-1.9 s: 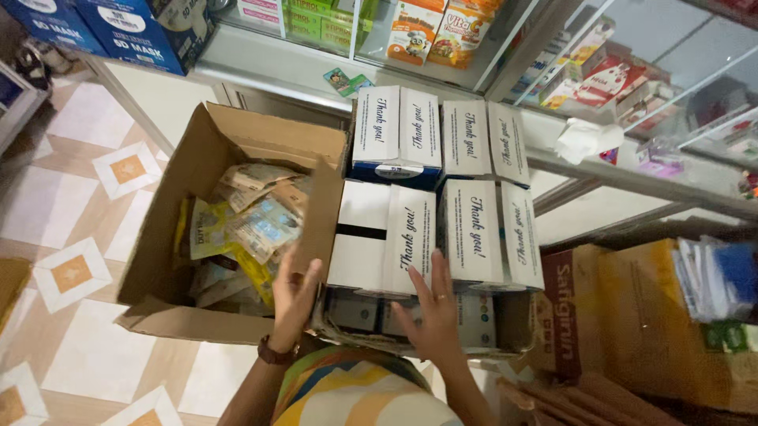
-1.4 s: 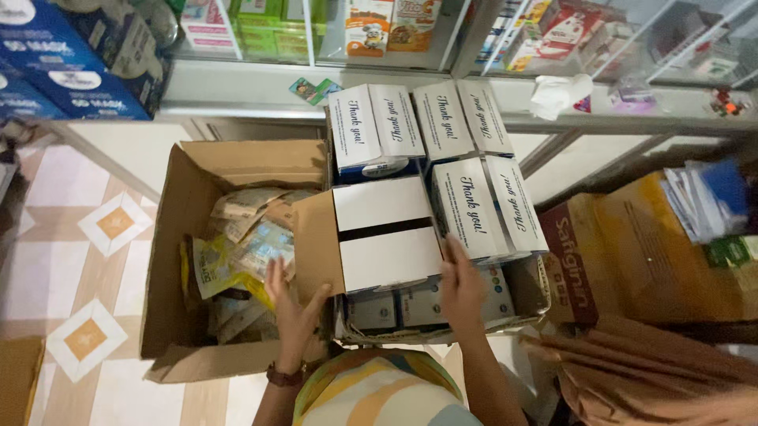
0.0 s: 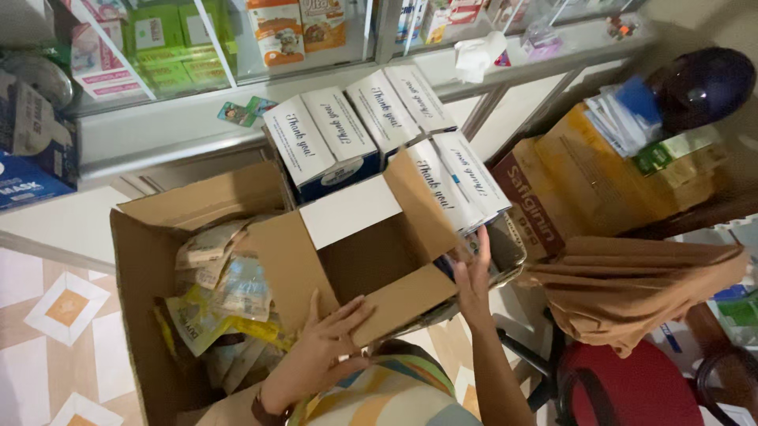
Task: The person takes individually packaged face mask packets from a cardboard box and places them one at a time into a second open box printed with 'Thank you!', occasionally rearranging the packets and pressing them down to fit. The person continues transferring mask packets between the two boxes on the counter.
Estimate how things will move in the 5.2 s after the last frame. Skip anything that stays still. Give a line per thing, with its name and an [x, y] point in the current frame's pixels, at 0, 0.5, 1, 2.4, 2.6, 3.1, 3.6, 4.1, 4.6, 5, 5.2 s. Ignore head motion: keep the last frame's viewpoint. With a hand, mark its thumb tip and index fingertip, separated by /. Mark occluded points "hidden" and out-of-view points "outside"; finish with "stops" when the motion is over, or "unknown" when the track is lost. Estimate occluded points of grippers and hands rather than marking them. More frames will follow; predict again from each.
white 'Thank you!' cardboard box: [365, 251] [369, 249] [373, 243] [366, 230] [373, 226] [375, 232] [370, 240] [357, 210] [364, 209] [364, 210] [380, 209]
left hand: [367, 366]/[355, 362] [370, 360]/[347, 360] [484, 294]/[476, 253] [455, 306]/[453, 291] [404, 279]/[402, 261] [332, 209]/[368, 190] [340, 186]/[324, 166] [319, 186]/[300, 154] [348, 268]/[322, 221] [356, 278]/[338, 249] [324, 269]/[313, 238]
right hand: [463, 262]/[480, 229] [475, 203]/[486, 167] [489, 200]/[490, 173] [372, 254]/[353, 220] [419, 215]/[400, 184] [465, 217]/[455, 182] [463, 232]/[452, 195] [449, 208]/[439, 190] [454, 222]/[454, 198] [405, 265]/[405, 232] [419, 270]/[419, 243]

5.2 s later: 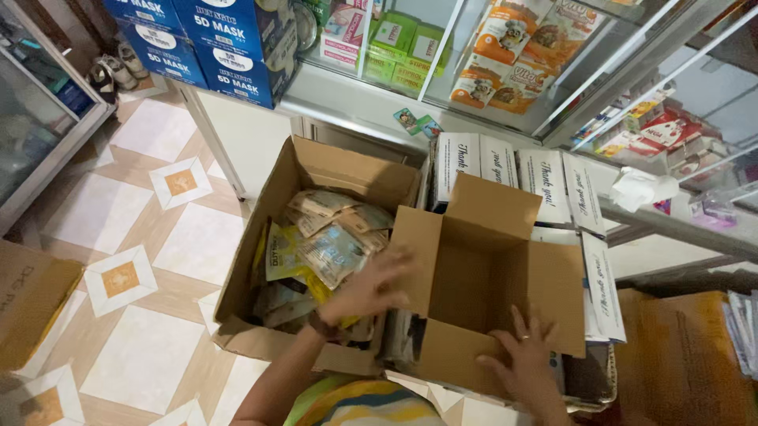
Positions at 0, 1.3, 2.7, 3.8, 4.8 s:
white 'Thank you!' cardboard box: [478, 278] [483, 293] [483, 293] [470, 284] [474, 276]
blue-heart mask packet: [334, 251] [340, 195] [514, 227] [443, 282] [458, 288]
left hand: [405, 298]/[411, 265] [323, 169]/[330, 157] [477, 223]/[464, 174] [420, 284]/[429, 262] [346, 217]/[348, 204]
right hand: [481, 357]/[494, 331] [497, 344]/[494, 312] [553, 272]/[545, 271] [537, 332]/[542, 317] [552, 325]/[557, 311]

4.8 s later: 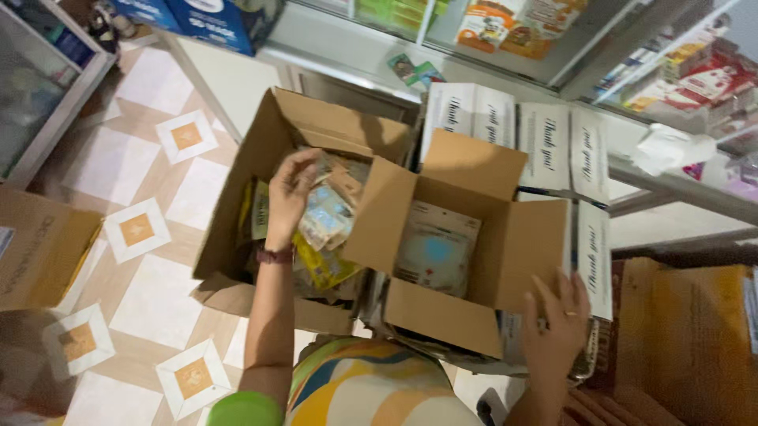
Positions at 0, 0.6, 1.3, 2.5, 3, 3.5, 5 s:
blue-heart mask packet: [326, 217] [329, 204] [302, 175] [475, 238] [449, 237] [428, 254] [431, 252]
blue-heart mask packet: hidden hidden hidden hidden hidden [324, 211] [343, 212]
left hand: [318, 175]/[320, 160] [345, 229]/[333, 198] [265, 189]/[267, 191] [437, 195]/[441, 184] [450, 188]/[456, 183] [433, 212]/[437, 211] [349, 233]/[348, 205]
right hand: [529, 295]/[536, 281] [481, 290]/[484, 268] [480, 271]/[484, 249] [504, 286]/[513, 273] [468, 315]/[533, 280] [460, 321]/[522, 284] [475, 319]/[490, 288]

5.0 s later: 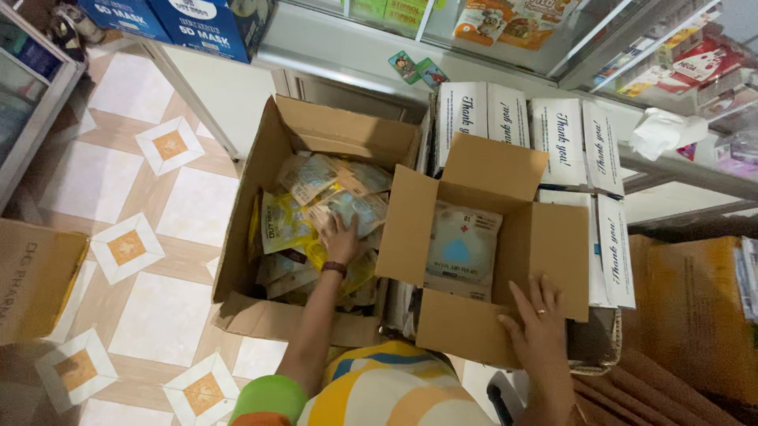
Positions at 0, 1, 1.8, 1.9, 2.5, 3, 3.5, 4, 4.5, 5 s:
blue-heart mask packet: [353, 215] [517, 264] [455, 237] [458, 243] [459, 248] [462, 255] stops
blue-heart mask packet: [310, 178] [310, 178] [310, 178] [310, 178] [310, 178] [310, 178] [309, 173] [317, 146] [417, 146] [516, 240]
left hand: [359, 235]/[355, 208] [489, 196]/[503, 199] [509, 211]/[508, 211] [502, 214]/[501, 214] [477, 232]/[484, 221] [438, 195]/[463, 183] [327, 181]/[323, 173] [301, 170]/[298, 155] [341, 169]/[334, 151] [490, 191]/[529, 194]
right hand: [501, 314]/[514, 282] [517, 299]/[550, 261] [500, 309]/[535, 264] [502, 309]/[537, 264] [497, 312]/[522, 269] [501, 305]/[524, 265] [496, 300]/[515, 270] [495, 307]/[515, 273] [514, 292]/[539, 250] [522, 290]/[556, 259]

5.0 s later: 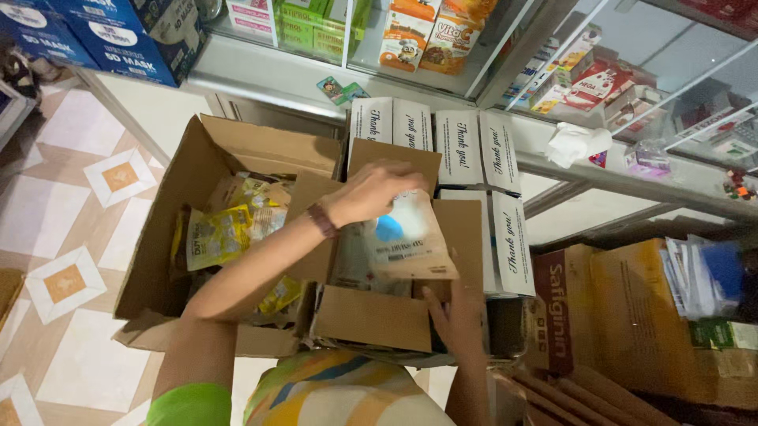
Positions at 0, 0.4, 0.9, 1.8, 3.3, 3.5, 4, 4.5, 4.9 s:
blue-heart mask packet: [404, 233] [376, 243] [376, 251] [386, 249] hidden hidden hidden hidden hidden
blue-heart mask packet: [268, 225] [268, 225] [268, 225] [291, 234] [386, 235] [385, 233] [379, 232] [377, 243] [376, 249]
left hand: [387, 192]/[419, 191] [404, 221]/[414, 224] [376, 228]/[389, 220] [292, 245]/[293, 220] [357, 222]/[366, 203] [351, 223]/[361, 204] [344, 223]/[355, 204] [358, 248]/[363, 228] [368, 278]/[372, 264]
right hand: [427, 287]/[453, 254] [419, 292]/[451, 250] [414, 300]/[430, 258] [416, 315]/[432, 274] [396, 318]/[403, 288] [398, 314]/[402, 284] [391, 311]/[395, 282] [402, 298]/[396, 282] [406, 313]/[411, 282]

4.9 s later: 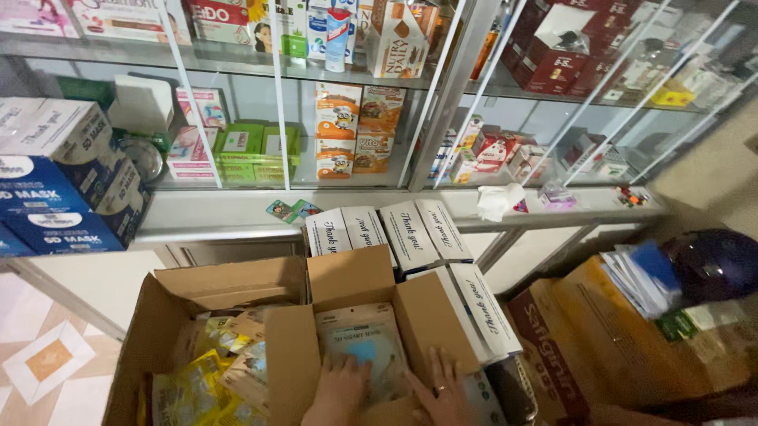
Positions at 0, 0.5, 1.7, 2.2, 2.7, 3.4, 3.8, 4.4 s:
blue-heart mask packet: [251, 373] [251, 373] [265, 348] [226, 300] [294, 280] [362, 290] [353, 304] [366, 342]
left hand: [363, 382]/[362, 365] [267, 338]/[270, 319] [272, 329]/[273, 307] [178, 309]/[183, 307] [223, 311]/[232, 314] [319, 308]/[300, 281] [322, 319]/[321, 283] [340, 362]/[335, 318]
right hand: [411, 407]/[406, 371] [409, 394]/[416, 366] [414, 403]/[418, 378] [404, 398]/[400, 359] [402, 331]/[390, 272] [395, 271]/[388, 231] [411, 327]/[403, 286] [409, 406]/[408, 368]

